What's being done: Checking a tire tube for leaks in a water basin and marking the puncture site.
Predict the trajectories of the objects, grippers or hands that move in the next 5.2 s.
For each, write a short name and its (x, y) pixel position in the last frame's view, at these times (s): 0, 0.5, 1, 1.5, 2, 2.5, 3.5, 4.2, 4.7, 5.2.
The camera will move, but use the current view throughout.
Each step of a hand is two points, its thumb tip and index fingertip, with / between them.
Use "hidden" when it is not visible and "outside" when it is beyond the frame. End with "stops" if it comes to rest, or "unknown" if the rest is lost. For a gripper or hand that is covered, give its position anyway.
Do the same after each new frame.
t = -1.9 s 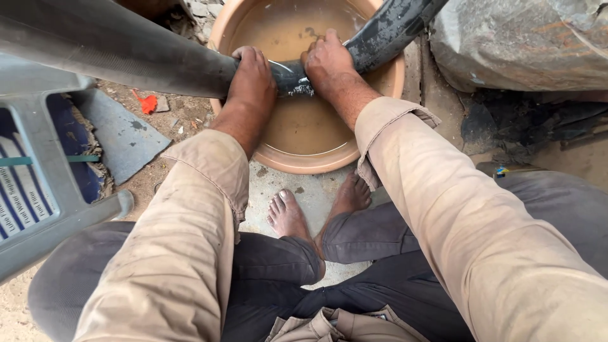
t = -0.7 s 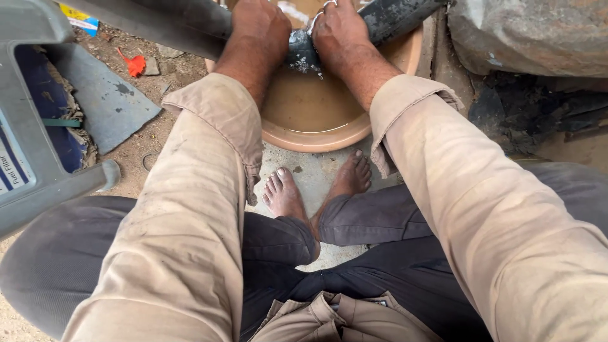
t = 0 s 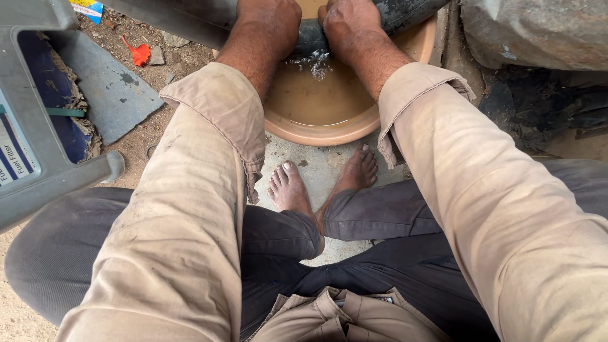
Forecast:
black rubber inner tube: (310, 36) (311, 36) (309, 35) (308, 39) (309, 44) (296, 59) outside hidden hidden hidden
left hand: (284, 33)/(284, 22) (282, 36)/(284, 23) (282, 35)/(282, 18) (280, 34)/(282, 21) (283, 32)/(283, 27) (262, 62)/(257, 46) (157, 308)/outside unknown
right hand: (339, 33)/(329, 16) (344, 34)/(334, 18) (342, 33)/(331, 13) (344, 40)/(325, 10) (342, 31)/(331, 19) (340, 50)/(322, 28) (165, 159)/(180, 77) (265, 89)/(254, 47) (315, 93)/(311, 88) (289, 69)/(284, 66)

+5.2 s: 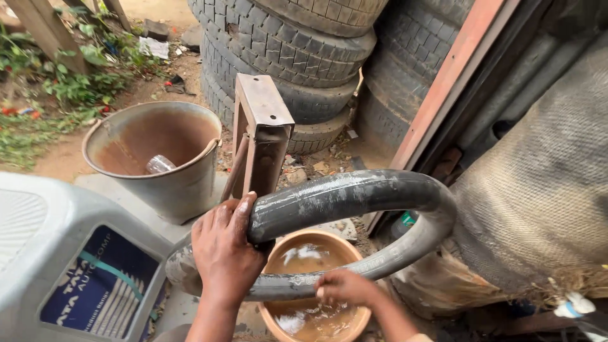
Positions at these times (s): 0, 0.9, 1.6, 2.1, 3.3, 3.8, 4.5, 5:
black rubber inner tube: (323, 199) (313, 210) (317, 208) (319, 208) (316, 217) (317, 216) (320, 217) (325, 209)
left hand: (267, 232)/(253, 193) (267, 238)/(254, 200) (272, 241)/(258, 201) (270, 240)/(261, 204) (275, 244)/(263, 209) (274, 244)/(262, 208) (278, 244)/(262, 210) (278, 242)/(257, 207)
right hand: (322, 293)/(319, 291) (367, 229)/(366, 213) (329, 255)/(334, 230) (325, 254)/(329, 230) (329, 259)/(335, 242) (341, 256)/(350, 234) (351, 258)/(361, 242) (321, 286)/(325, 264)

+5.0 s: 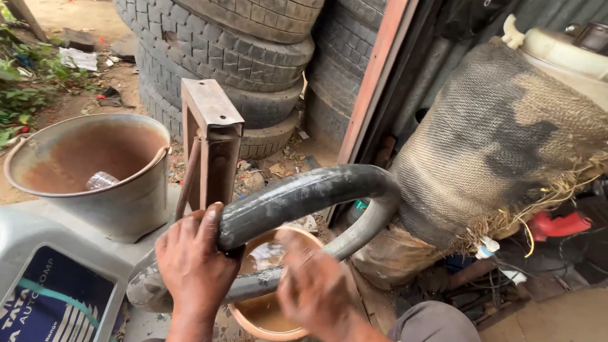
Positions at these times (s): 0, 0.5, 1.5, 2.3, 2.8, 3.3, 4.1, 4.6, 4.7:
black rubber inner tube: (285, 199) (288, 202) (282, 207) (278, 211) (283, 207) (288, 204) (279, 215) stops
left hand: (243, 237)/(219, 203) (249, 234)/(224, 204) (240, 238)/(222, 206) (245, 240)/(226, 206) (246, 238)/(226, 206) (246, 237)/(227, 205) (245, 243)/(228, 211) stops
right hand: (288, 275)/(290, 253) (292, 322)/(303, 319) (331, 160)/(324, 173) (305, 181)/(298, 189) (295, 312)/(295, 310) (301, 324)/(307, 313) (324, 192)/(315, 200) (296, 196)/(291, 201) (297, 198)/(293, 203)

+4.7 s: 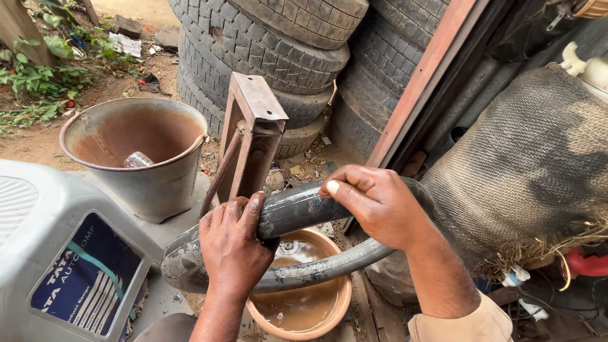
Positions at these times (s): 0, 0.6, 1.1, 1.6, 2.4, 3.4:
right hand: (332, 186)/(325, 192) (369, 206)/(359, 205) (332, 240)/(329, 236) (321, 247)/(317, 242) (309, 257)/(307, 253) (332, 244)/(327, 241)

